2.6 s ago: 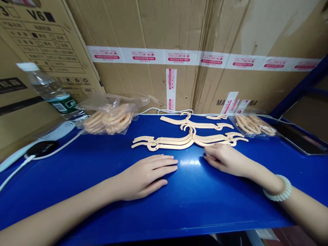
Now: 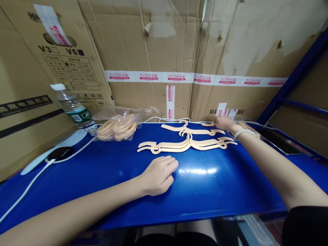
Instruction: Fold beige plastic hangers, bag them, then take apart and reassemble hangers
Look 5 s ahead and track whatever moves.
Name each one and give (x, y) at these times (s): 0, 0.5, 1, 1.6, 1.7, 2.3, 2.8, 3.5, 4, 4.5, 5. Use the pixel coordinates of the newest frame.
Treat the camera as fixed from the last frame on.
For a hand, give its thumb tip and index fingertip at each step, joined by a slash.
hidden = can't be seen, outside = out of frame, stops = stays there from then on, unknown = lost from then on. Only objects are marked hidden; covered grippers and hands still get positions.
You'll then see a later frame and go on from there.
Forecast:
beige folding hanger body: (184, 128) (184, 128) (184, 128) (184, 128) (184, 128) (185, 126) (191, 127) (199, 140) (199, 142) (201, 145) (200, 148)
beige hanger end piece: (208, 124) (208, 124) (205, 119) (177, 151) (172, 148) (158, 146) (144, 137) (152, 137) stops
left hand: (169, 176)/(169, 175) (168, 179)/(169, 176) (166, 175)/(166, 172) (180, 159)/(176, 161) (177, 153)/(174, 157) (173, 151)/(169, 150) (159, 137)/(156, 138) (162, 143)/(159, 145) (165, 144)/(161, 146) stops
right hand: (211, 125)/(213, 123) (206, 125)/(209, 125) (203, 119)/(204, 121) (184, 143)/(182, 142) (193, 134)/(192, 134) (197, 132)/(199, 132) (203, 137)/(203, 136) (207, 143)/(206, 142) (206, 144)/(206, 144) (206, 146)/(209, 146) (206, 151)/(208, 149)

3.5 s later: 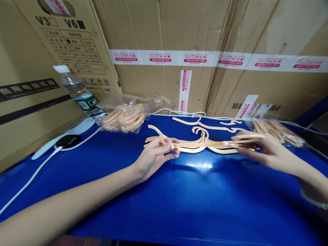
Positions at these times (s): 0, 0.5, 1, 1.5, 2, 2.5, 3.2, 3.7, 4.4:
beige folding hanger body: (223, 144) (223, 146) (226, 151) (224, 155) (222, 158) (216, 145) (218, 134) (207, 151) (208, 149)
beige hanger end piece: (162, 137) (165, 138) (165, 138) (162, 137) (159, 138) (153, 140) (158, 151) (155, 153) (159, 148)
left hand: (174, 143)/(170, 145) (178, 146)/(172, 147) (179, 146)/(171, 149) (179, 146)/(170, 147) (178, 146)/(169, 148) (174, 142)/(166, 146) (192, 203)/(207, 191) (194, 199)/(197, 176) (192, 195)/(194, 173)
right hand: (235, 149)/(231, 146) (234, 151)/(232, 149) (234, 153)/(236, 153) (233, 160)/(235, 156) (230, 160)/(228, 160) unknown

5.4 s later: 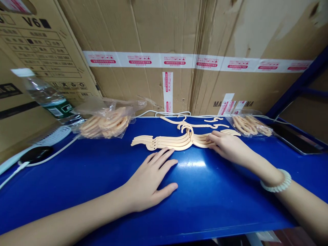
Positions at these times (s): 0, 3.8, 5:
right hand: (210, 143)/(209, 143) (205, 162)/(206, 165) (211, 120)/(208, 119)

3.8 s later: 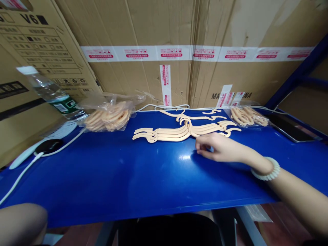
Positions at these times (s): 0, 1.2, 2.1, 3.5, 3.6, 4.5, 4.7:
beige folding hanger body: (182, 115) (182, 115) (182, 115) (182, 113) (183, 112) (193, 122) (196, 124)
beige hanger end piece: (212, 112) (209, 112) (210, 113) (155, 141) (154, 140) (135, 134) (137, 133)
right hand: (201, 149)/(201, 152) (209, 112)/(207, 111) (212, 113)/(207, 113) (194, 117)/(194, 118) (195, 114)/(195, 116) (206, 130)/(201, 128) (206, 133)/(203, 132)

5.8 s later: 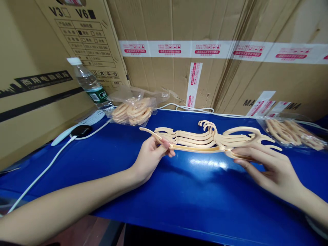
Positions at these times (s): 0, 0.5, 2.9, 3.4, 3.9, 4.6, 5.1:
beige folding hanger body: (223, 148) (233, 128) (214, 134) (214, 134) (211, 132) stops
beige hanger end piece: (156, 137) (167, 138) (167, 136) (167, 134) (166, 130) (168, 130) (168, 128)
left hand: (177, 141)/(167, 144) (189, 175)/(197, 172) (190, 175)/(195, 148) (192, 161)/(192, 136) (188, 156)/(188, 133) (182, 154)/(185, 141) (182, 155)/(184, 141)
right hand: (239, 159)/(233, 155) (244, 152)/(243, 147) unknown

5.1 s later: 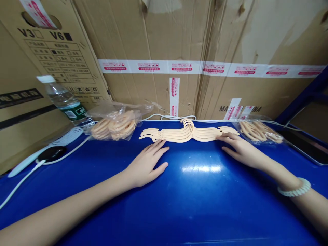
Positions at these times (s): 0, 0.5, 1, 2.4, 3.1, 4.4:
beige hanger end piece: (152, 138) (152, 139) (152, 139) (151, 140) (151, 141) (160, 152)
left hand: (167, 163)/(169, 149) (165, 164)/(172, 155) (165, 164)/(172, 156) (165, 164)/(173, 158) (169, 166)/(175, 158) (166, 154)/(171, 147)
right hand: (222, 146)/(214, 141) (224, 141)/(221, 142) (223, 140)/(217, 139) (220, 144)/(214, 141) (216, 145)/(218, 146) (219, 147)/(213, 145)

